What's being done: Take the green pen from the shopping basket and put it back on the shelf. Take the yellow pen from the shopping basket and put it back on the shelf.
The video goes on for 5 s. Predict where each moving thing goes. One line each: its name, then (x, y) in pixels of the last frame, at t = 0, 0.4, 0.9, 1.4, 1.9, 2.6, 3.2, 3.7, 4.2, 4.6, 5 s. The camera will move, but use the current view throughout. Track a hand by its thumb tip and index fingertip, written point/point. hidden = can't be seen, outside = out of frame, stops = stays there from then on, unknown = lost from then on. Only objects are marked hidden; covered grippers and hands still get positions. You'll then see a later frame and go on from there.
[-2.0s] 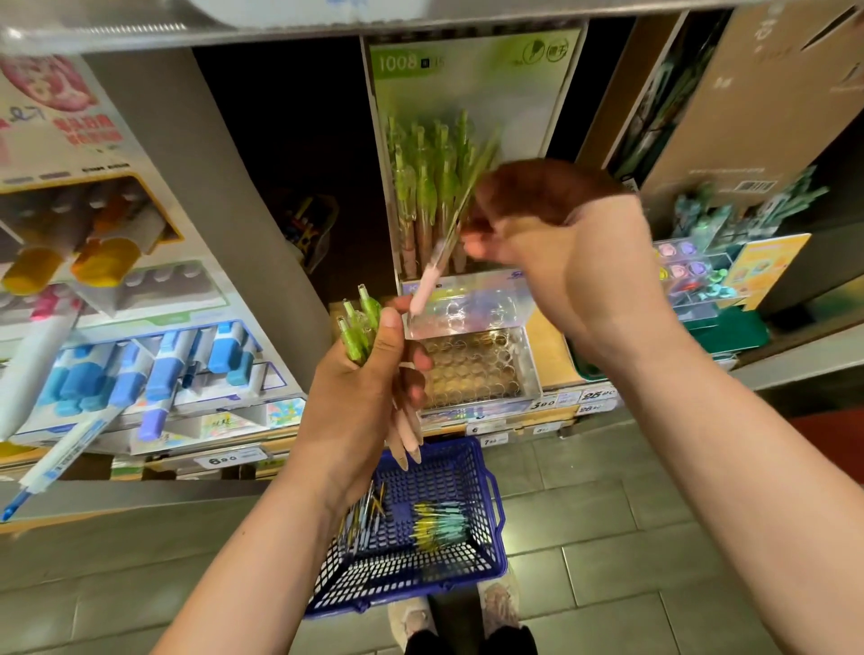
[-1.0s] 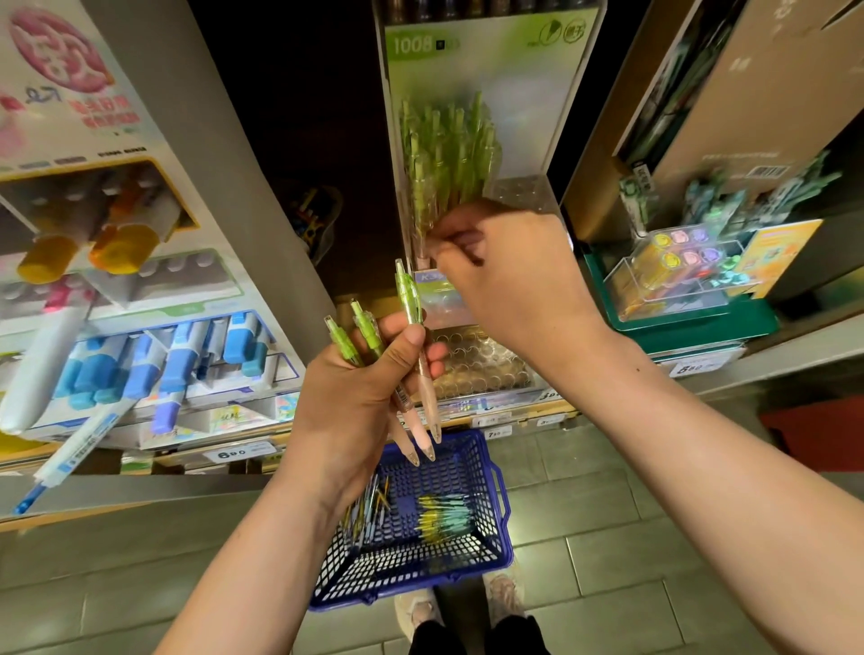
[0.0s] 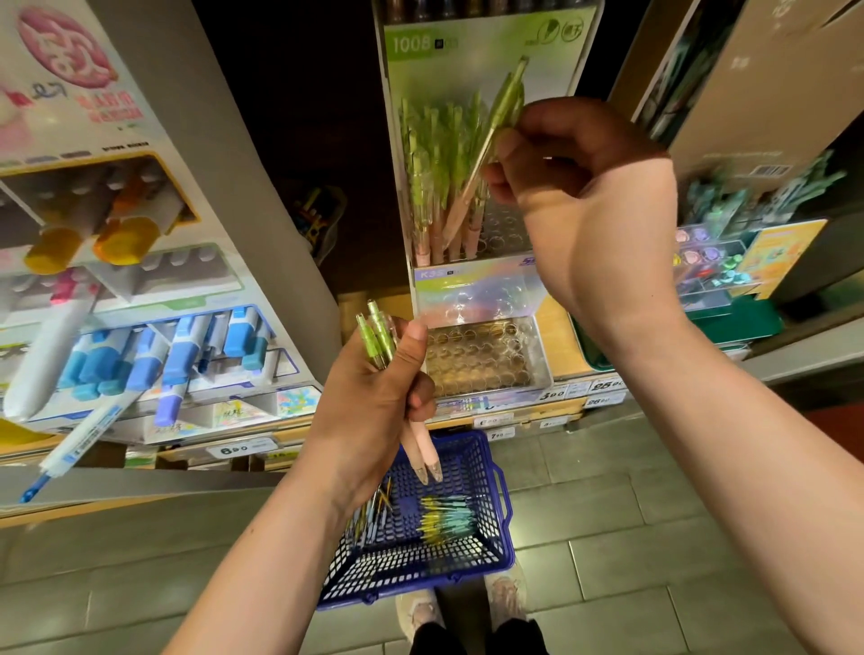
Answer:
green pen with pink grip: (483, 155) (442, 211) (442, 214) (442, 214) (442, 214) (442, 214) (442, 214) (442, 214) (442, 214) hidden hidden
green pen with pink grip: hidden hidden (434, 357) (497, 237) (475, 196) (463, 206) (463, 206) (463, 206) (463, 206) hidden hidden
green pen with pink grip: hidden hidden (401, 388) (385, 395) (409, 390) (455, 315) (506, 162) (483, 211) (483, 211) hidden hidden
left hand: (421, 327)/(421, 345) (421, 339)/(440, 323) (453, 340)/(465, 317) (390, 310)/(409, 343) (417, 340)/(411, 334) (450, 314)/(455, 298) (431, 328)/(439, 313) (425, 326)/(433, 314) (398, 338)/(415, 333) (335, 494)/(359, 480) (379, 538)/(388, 532)
right hand: (506, 144)/(509, 129) (463, 203)/(454, 201) (440, 292)/(434, 293) (533, 207)/(524, 204) (492, 172)/(490, 159) (452, 293)/(449, 297) (508, 157)/(519, 144) (500, 225)/(491, 232) (509, 277)/(489, 271) (464, 454)/(446, 443) (432, 547)/(430, 531)

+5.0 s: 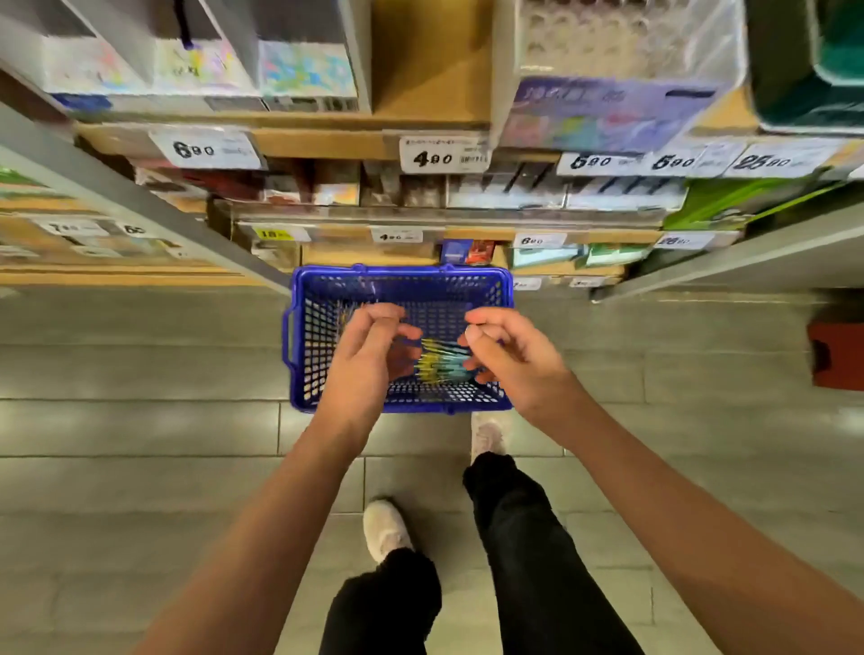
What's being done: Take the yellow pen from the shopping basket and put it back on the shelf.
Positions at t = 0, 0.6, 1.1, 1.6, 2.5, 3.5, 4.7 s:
yellow pen with teal grip: hidden hidden (444, 344) (446, 343) (393, 341) hidden hidden
yellow pen with teal grip: hidden hidden hidden hidden (441, 352) (394, 344) hidden
left hand: (392, 317)/(404, 315) (408, 341)/(410, 341) (405, 335)/(405, 337) (405, 328)/(406, 330) (392, 326)/(397, 333) (386, 317)/(392, 324) (386, 317)/(392, 320)
right hand: (465, 334)/(462, 321) (448, 358)/(449, 342) (446, 344)/(448, 337) (450, 342)/(448, 334) (390, 343)/(396, 342) (389, 328)/(392, 330) (394, 315)/(397, 319)

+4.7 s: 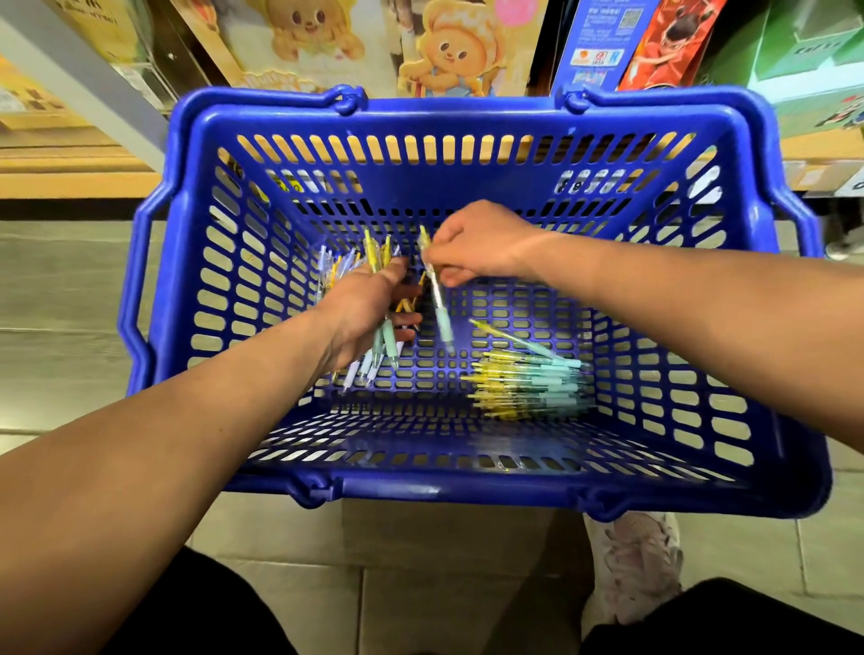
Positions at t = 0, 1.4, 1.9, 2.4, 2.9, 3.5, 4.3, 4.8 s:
yellow pen with teal grip: hidden hidden hidden (523, 345) (396, 306) hidden hidden hidden
left hand: (405, 258)/(419, 273) (395, 265)/(406, 279) (409, 275)/(385, 282) (401, 286)/(404, 293) (415, 255)/(406, 279) (411, 273)/(401, 284) (401, 269)/(401, 281) (396, 281)/(395, 290)
right hand: (423, 260)/(431, 272) (392, 289)/(390, 292) (505, 343)/(514, 340) (490, 327)/(501, 328) (408, 266)/(394, 266) (509, 366)/(521, 355) (401, 284)/(398, 286) (514, 318)/(509, 315)

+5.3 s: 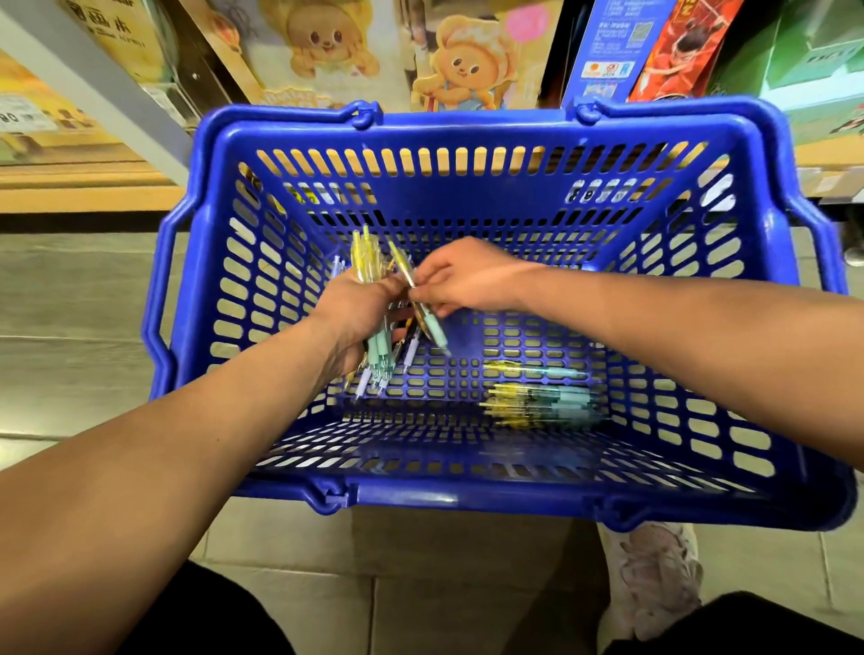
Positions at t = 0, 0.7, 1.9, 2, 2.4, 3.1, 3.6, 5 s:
bunch of yellow pens: (374, 304) (374, 307) (374, 302) (377, 302) (376, 302) (376, 304) (388, 283) hidden
yellow pen with teal grip: (536, 370) (536, 370) (394, 313) hidden hidden hidden hidden hidden
yellow pen with teal grip: hidden hidden hidden hidden hidden (531, 367) (481, 311) hidden
left hand: (402, 278)/(401, 284) (401, 285)/(399, 292) (400, 283)/(401, 291) (403, 284)/(405, 292) (411, 293)/(411, 302) (411, 295)/(407, 302) (418, 271)/(416, 272) unknown
right hand: (411, 298)/(414, 296) (470, 342)/(477, 339) (410, 296)/(396, 291) (417, 291)/(402, 290) unknown

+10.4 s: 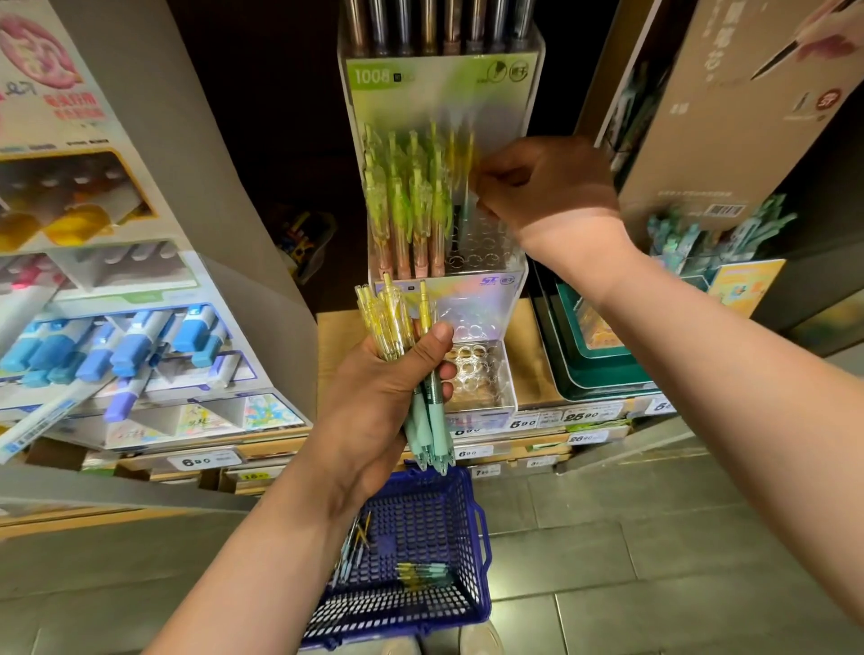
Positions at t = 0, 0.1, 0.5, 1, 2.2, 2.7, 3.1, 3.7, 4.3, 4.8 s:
bunch of yellow pens: (410, 375) (411, 376) (421, 367) (412, 370) (430, 352) (440, 365) (435, 364) (432, 351) (430, 374) (429, 373)
yellow pen with teal grip: hidden hidden (444, 362) (516, 179) (494, 170) (494, 170) (494, 170) (494, 170) (494, 170) hidden
yellow pen with teal grip: hidden hidden hidden hidden (478, 308) (559, 119) (510, 170) (517, 162) (517, 162) hidden
yellow pen with teal grip: hidden hidden hidden hidden hidden hidden (461, 362) (463, 342) (518, 163) (459, 204)
left hand: (451, 333)/(446, 333) (452, 331)/(448, 330) (452, 316)/(468, 314) (436, 336)/(447, 321) (460, 302)/(482, 305) (468, 317)/(475, 316) (463, 321)/(467, 317) (458, 301)/(480, 300) (441, 309)/(471, 333) (458, 329)/(472, 331)
right hand: (472, 170)/(469, 178) (473, 179)/(472, 200) (449, 319)/(437, 318) (550, 144)/(545, 145) (471, 274)/(474, 273) (562, 107)/(557, 96) (510, 159)/(511, 177) (455, 280)/(458, 289) (540, 133)/(535, 130) (468, 163)/(463, 176)

